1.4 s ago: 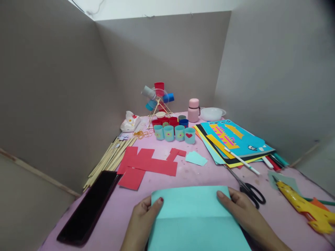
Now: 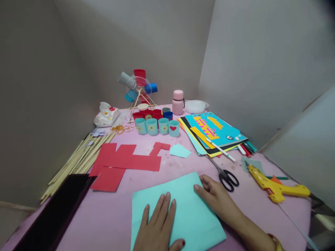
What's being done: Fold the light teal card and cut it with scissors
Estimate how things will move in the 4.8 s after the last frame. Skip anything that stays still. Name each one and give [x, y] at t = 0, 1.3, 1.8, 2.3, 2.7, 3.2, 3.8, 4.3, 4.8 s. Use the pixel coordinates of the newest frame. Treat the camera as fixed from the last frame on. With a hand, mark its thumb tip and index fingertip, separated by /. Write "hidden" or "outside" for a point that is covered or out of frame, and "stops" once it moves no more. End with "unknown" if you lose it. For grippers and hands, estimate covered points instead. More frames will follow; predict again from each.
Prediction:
light teal card: [175, 215] [168, 211] [175, 218] [171, 218] [172, 218] [174, 219] [169, 204] [177, 233] [179, 235]
right hand: [196, 186]/[195, 188] [192, 210]/[201, 181] [168, 229]/[168, 199] [186, 232]/[184, 196] [184, 244]/[176, 217] [207, 208]/[206, 179] [210, 195]/[206, 194] [221, 231]/[208, 233] [224, 231]/[203, 226]

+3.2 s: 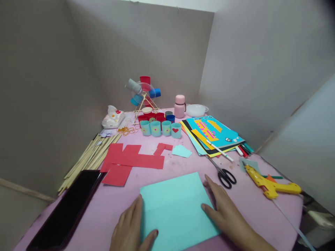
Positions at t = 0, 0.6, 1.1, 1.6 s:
light teal card: [176, 211] [173, 195] [180, 224] [181, 226]
left hand: [147, 226]/[140, 196] [136, 204]/[138, 207] unknown
right hand: [207, 202]/[206, 176] [209, 186]/[205, 186] [219, 222]/[207, 223] [222, 222]/[203, 217]

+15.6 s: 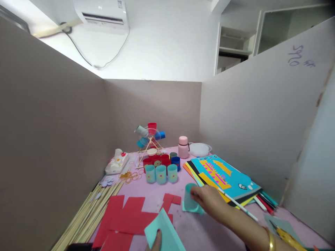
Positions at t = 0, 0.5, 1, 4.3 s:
teal paper cup with red heart: [191, 197] [181, 173] [186, 174] [186, 174]
right hand: [193, 194]/[192, 198] [180, 171]/[182, 169] [178, 229]/[182, 248] [213, 209]/[198, 216]

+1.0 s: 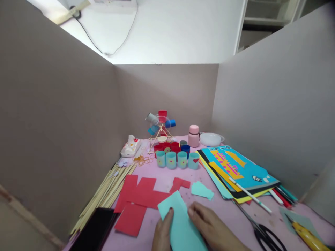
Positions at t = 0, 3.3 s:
right hand: [186, 207]/[188, 221] [221, 193]/[205, 198]

